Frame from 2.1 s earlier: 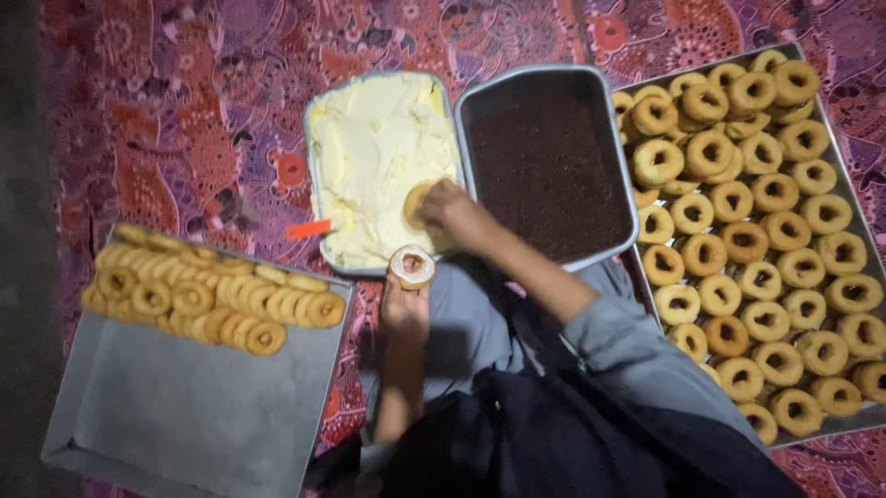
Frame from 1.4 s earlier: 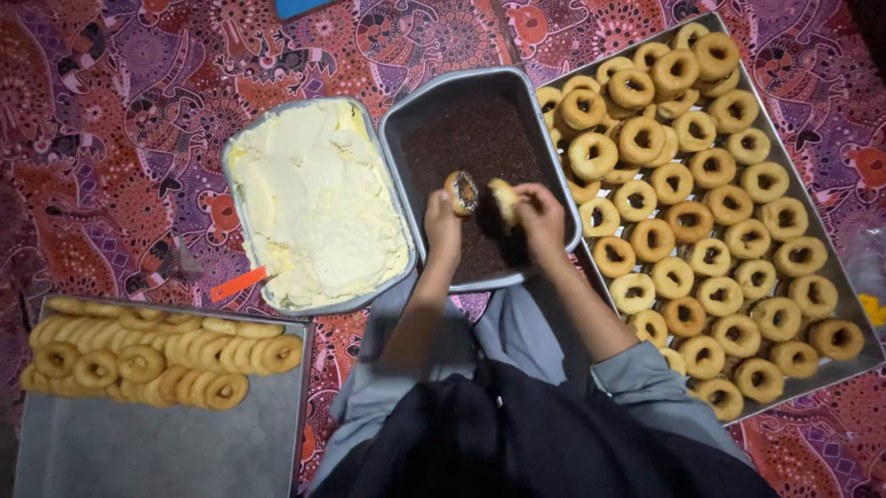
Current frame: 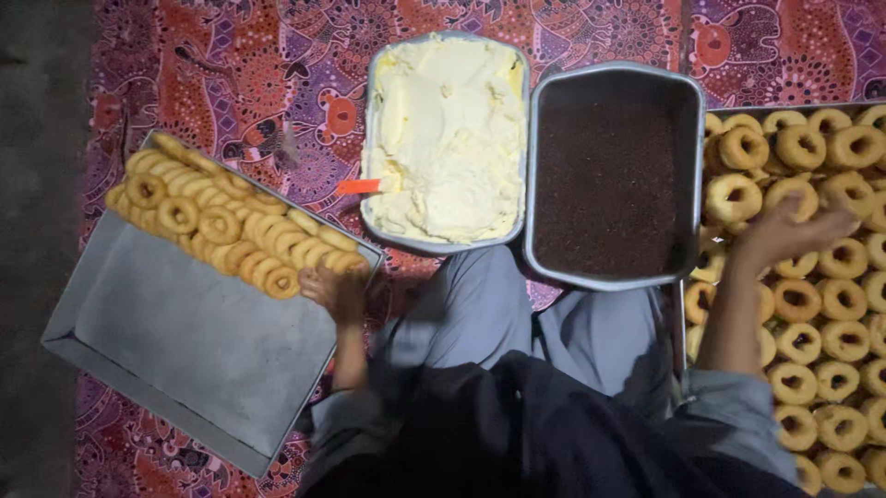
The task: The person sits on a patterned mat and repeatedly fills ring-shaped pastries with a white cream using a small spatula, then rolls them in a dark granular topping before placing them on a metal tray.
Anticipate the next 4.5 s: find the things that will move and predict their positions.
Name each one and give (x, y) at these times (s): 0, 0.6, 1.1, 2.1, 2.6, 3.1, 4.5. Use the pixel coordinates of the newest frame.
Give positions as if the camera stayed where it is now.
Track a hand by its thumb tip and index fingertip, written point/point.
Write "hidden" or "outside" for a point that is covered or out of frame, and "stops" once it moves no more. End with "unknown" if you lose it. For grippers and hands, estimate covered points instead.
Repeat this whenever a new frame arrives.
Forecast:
ring pastry: hidden (438, 278) (427, 258) (554, 195) (588, 196) (800, 208) hidden
ring pastry: hidden (457, 261) (426, 244) (626, 200) (636, 178) (824, 201) (884, 198)
left hand: (359, 263)/(318, 257) (412, 271)/(438, 259) (398, 238)/(430, 221) (546, 196)/(551, 184) (578, 182)/(597, 176) (600, 216)/(592, 186) (333, 210)/(292, 191)
right hand: (806, 188)/(866, 192) (466, 283)/(470, 259) (447, 264)/(436, 249) (610, 225)/(611, 208) (635, 210)/(639, 193) (816, 226)/(821, 209) (622, 241)/(650, 229)

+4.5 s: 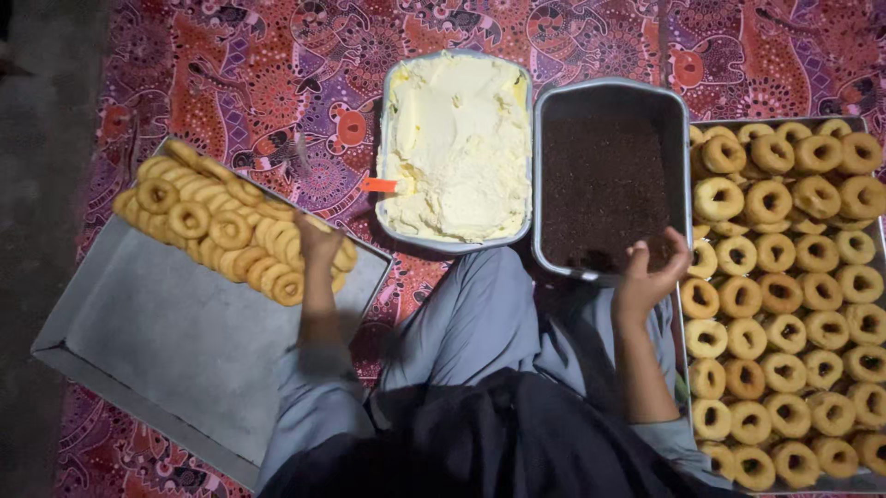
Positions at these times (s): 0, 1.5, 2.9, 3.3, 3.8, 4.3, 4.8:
ring pastry: hidden (438, 270) (585, 184) (582, 204) (682, 245) (710, 260) hidden
ring pastry: hidden (465, 213) (618, 212) (620, 189) (692, 236) (714, 249) (707, 241)
left hand: (341, 224)/(298, 205) (406, 263)/(434, 250) (583, 198)/(577, 192) (569, 194)/(586, 188) (581, 230)/(576, 219) (310, 279)/(276, 274) (352, 284)/(327, 291)
right hand: (641, 242)/(668, 229) (473, 244)/(461, 229) (628, 217)/(628, 211) (629, 220)/(630, 206) (706, 247)/(702, 244) (718, 253)/(757, 262) (448, 323)/(437, 300)

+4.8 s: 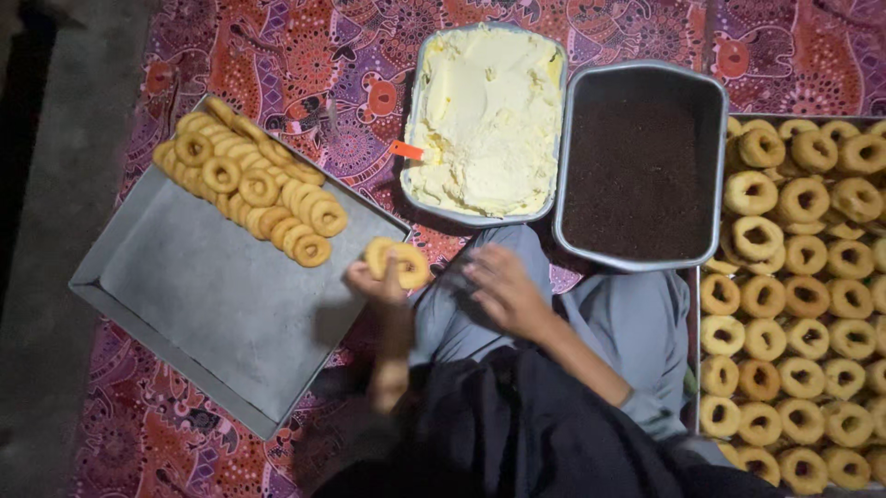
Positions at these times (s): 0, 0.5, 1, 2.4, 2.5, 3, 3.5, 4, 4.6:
ring pastry: (383, 256) (469, 263) (450, 247) (632, 173) (620, 179) (672, 201) hidden hidden hidden
ring pastry: (407, 267) (485, 253) (460, 227) (671, 209) (679, 202) (687, 198) (817, 251) stops
left hand: (394, 252)/(370, 256) (450, 240)/(478, 234) (428, 231)/(456, 217) (626, 181)/(625, 176) (613, 179)/(620, 179) (641, 197)/(640, 190) (428, 248)/(429, 244) (357, 213)/(330, 200) (446, 247)/(467, 242)
right hand: (487, 294)/(480, 268) (488, 272)/(494, 255) (477, 236)/(472, 218) (691, 212)/(688, 201) (695, 205)/(695, 194) (715, 199)/(707, 192) (830, 249)/(818, 258) (756, 234)/(776, 234) (496, 269)/(499, 243)

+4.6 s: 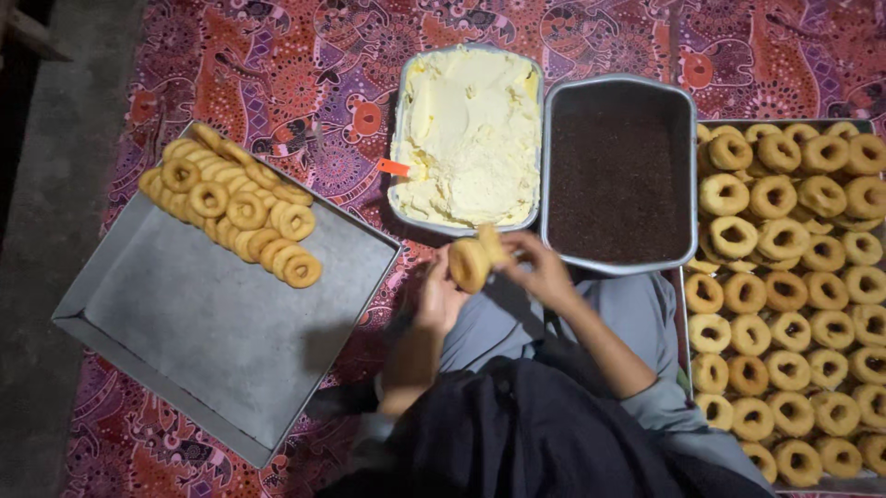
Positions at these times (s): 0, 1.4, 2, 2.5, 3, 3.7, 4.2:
ring pastry: (468, 264) (468, 248) (605, 196) (601, 207) (816, 245) hidden hidden
ring pastry: (491, 248) (488, 226) (641, 214) (639, 187) (832, 241) (838, 236) (838, 236)
left hand: (441, 256)/(461, 251) (445, 239)/(469, 224) (600, 214)/(595, 205) (589, 200)/(605, 196) (595, 229)/(594, 208) (290, 287)/(234, 297) (411, 277)/(398, 274)
right hand: (493, 275)/(494, 250) (497, 249)/(493, 232) (654, 221)/(651, 213) (640, 215)/(660, 192) (833, 245)/(821, 242) (800, 177)/(826, 176) (454, 295)/(436, 281)

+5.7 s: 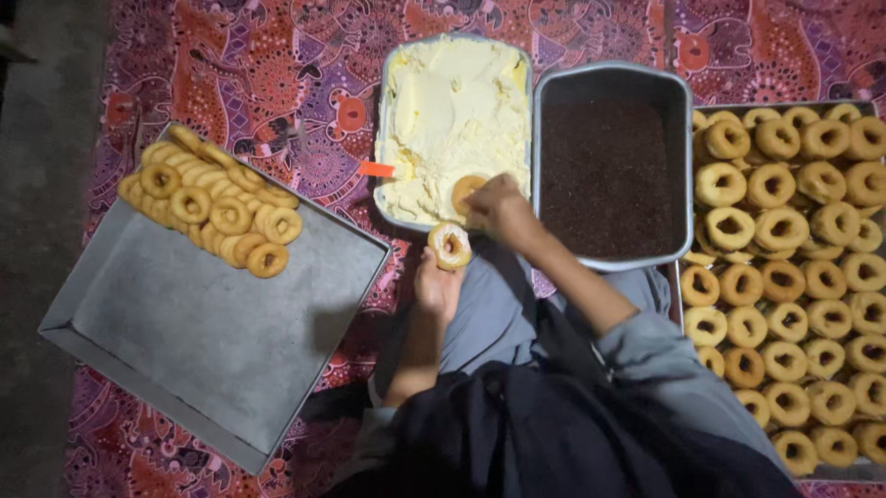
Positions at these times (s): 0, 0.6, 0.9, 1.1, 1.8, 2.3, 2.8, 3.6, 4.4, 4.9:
ring pastry: (448, 246) (522, 217) (604, 178) (593, 184) (789, 194) hidden hidden hidden hidden hidden
ring pastry: (471, 195) (572, 210) (642, 193) (658, 187) (814, 186) (872, 220) hidden hidden hidden (885, 216)
ring pastry: hidden hidden hidden hidden hidden hidden hidden (450, 262) (443, 241) (438, 244)
ring pastry: hidden hidden hidden hidden hidden hidden hidden (478, 231) (466, 180) (446, 229)
left hand: (424, 245)/(445, 228) (505, 218)/(521, 207) (596, 193)/(593, 183) (583, 182)/(590, 181) (609, 194)/(606, 162) (368, 265)/(362, 256) (286, 236)/(253, 221) (429, 262)/(436, 250) (418, 238)/(437, 223) (416, 235)/(440, 219)
right hand: (466, 224)/(463, 208) (578, 228)/(577, 216) (648, 205)/(644, 196) (659, 201)/(661, 185) (818, 202)/(808, 196) (880, 210)/(876, 218) (807, 213)/(857, 202) (483, 261)/(484, 238) (465, 218)/(462, 207) (462, 250)/(454, 235)

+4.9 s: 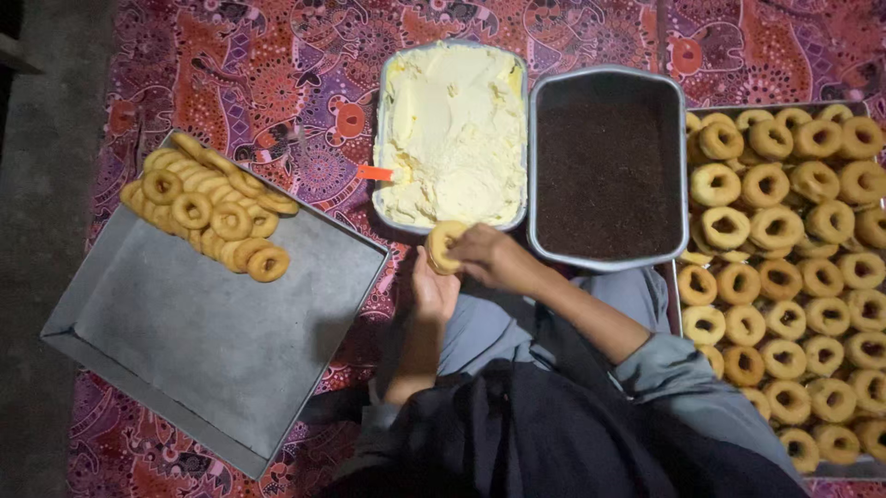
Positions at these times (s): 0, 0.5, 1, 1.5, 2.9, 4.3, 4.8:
ring pastry: (440, 256) (542, 230) (580, 206) (638, 229) hidden hidden hidden
ring pastry: (450, 242) (616, 220) (631, 202) (659, 226) (710, 280) stops
ring pastry: hidden hidden hidden hidden (430, 291) (442, 262) (515, 251)
ring pastry: hidden hidden hidden hidden (424, 264) (459, 212) (565, 206)
left hand: (418, 247)/(442, 231) (527, 227)/(541, 223) (564, 199)/(580, 200) (580, 212)/(572, 202) (419, 272)/(416, 263) (412, 257)/(438, 244) (494, 240)/(517, 232)
right hand: (465, 262)/(457, 247) (601, 226)/(603, 220) (636, 219)/(639, 204) (665, 236)/(660, 230) (435, 289)/(426, 273) (456, 233)/(454, 217) (562, 220)/(569, 208)

